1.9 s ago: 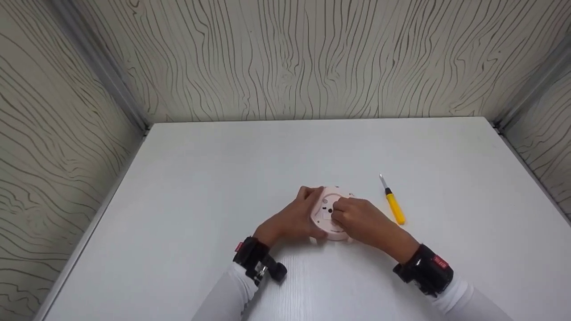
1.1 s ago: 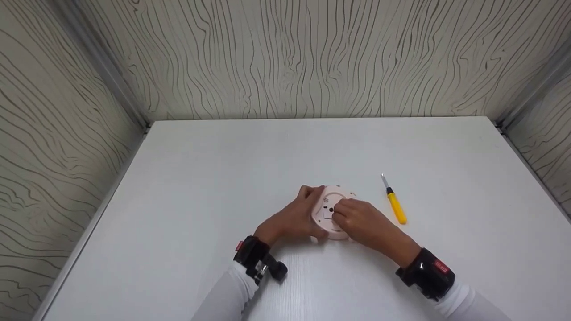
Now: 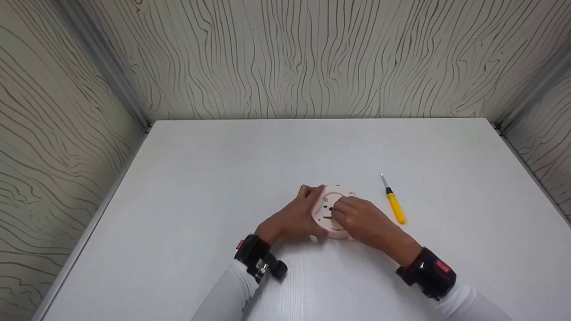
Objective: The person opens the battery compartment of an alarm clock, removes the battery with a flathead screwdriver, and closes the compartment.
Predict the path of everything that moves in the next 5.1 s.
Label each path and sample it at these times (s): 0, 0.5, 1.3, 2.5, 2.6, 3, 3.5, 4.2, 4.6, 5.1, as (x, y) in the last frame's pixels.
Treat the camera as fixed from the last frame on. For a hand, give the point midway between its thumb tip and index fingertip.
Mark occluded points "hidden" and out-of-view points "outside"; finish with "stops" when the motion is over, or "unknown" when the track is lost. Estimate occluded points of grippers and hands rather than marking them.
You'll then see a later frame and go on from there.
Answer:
small pink battery cover: (331, 214) (342, 207) (380, 193) (416, 195) (416, 195) (417, 197) (416, 197) (416, 197) (417, 198) hidden
right hand: (341, 224) (356, 218) (394, 205) (428, 205) (429, 204) (429, 207) (428, 209) (425, 208) (417, 207) (406, 210)

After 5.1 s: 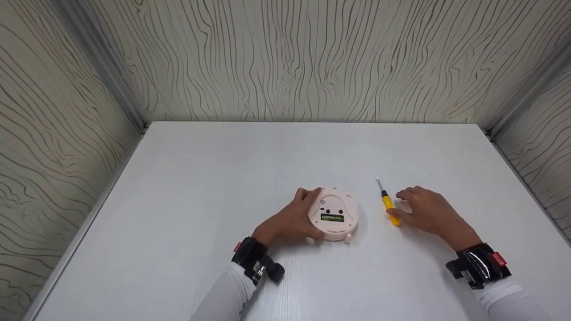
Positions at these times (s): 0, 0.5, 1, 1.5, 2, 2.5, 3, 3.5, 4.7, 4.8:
yellow-handled flathead screwdriver: (388, 203) (388, 203) (388, 203) (394, 197) (394, 190) (387, 192) (384, 195) (374, 201) (357, 206) (356, 206)
right hand: (400, 213) (398, 222) (401, 220) (406, 213) (408, 208) (402, 208) (398, 208) (386, 211) (369, 216) (370, 215)

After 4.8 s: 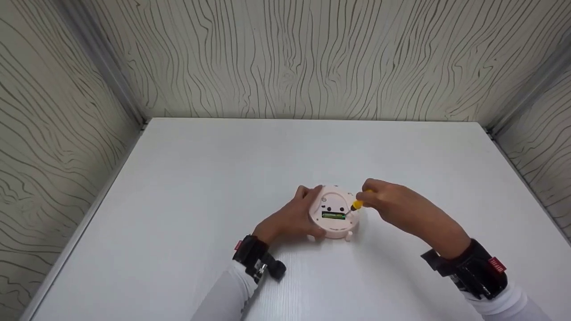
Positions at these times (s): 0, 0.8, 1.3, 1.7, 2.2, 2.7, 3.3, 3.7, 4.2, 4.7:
yellow-handled flathead screwdriver: (358, 204) (351, 203) (353, 204) (353, 205) (371, 204) (378, 211) (379, 214) (380, 214) (381, 211) (387, 202)
right hand: (372, 213) (363, 210) (362, 212) (363, 213) (384, 213) (391, 221) (393, 224) (393, 226) (393, 223) (397, 220)

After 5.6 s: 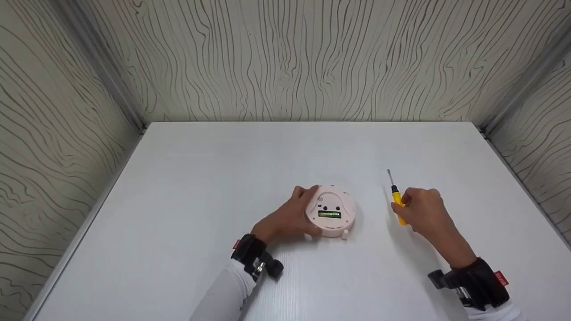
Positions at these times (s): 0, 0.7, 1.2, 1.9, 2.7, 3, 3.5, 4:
yellow-handled flathead screwdriver: (398, 199) (390, 210) stops
left hand: (328, 217) (328, 217) (328, 216) (328, 216) (336, 226) (343, 235) stops
right hand: (403, 213) (395, 226) (394, 227) (395, 203) (389, 203) stops

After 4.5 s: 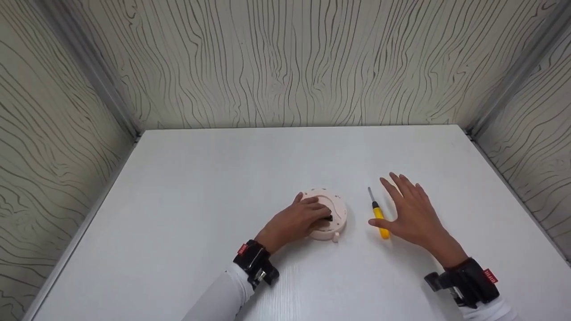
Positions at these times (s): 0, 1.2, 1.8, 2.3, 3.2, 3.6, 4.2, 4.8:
green AA battery: (325, 218) hidden (277, 193) (234, 200) (226, 210) stops
left hand: (336, 231) (319, 210) (282, 202) (238, 210) (228, 220) (228, 220) (238, 215) (269, 213)

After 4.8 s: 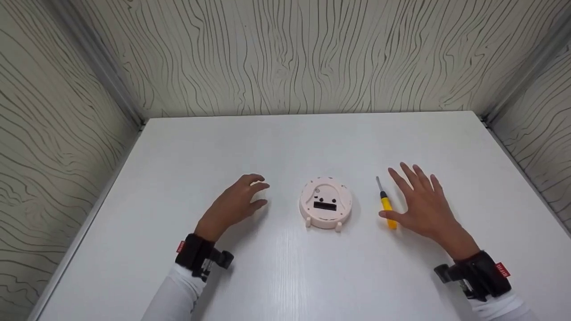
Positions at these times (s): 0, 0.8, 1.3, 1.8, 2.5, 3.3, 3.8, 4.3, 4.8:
left hand: (274, 203) (308, 204) (319, 207) (332, 215) stops
right hand: (392, 199) (383, 201) (379, 201) (380, 202) (404, 197) (416, 196) stops

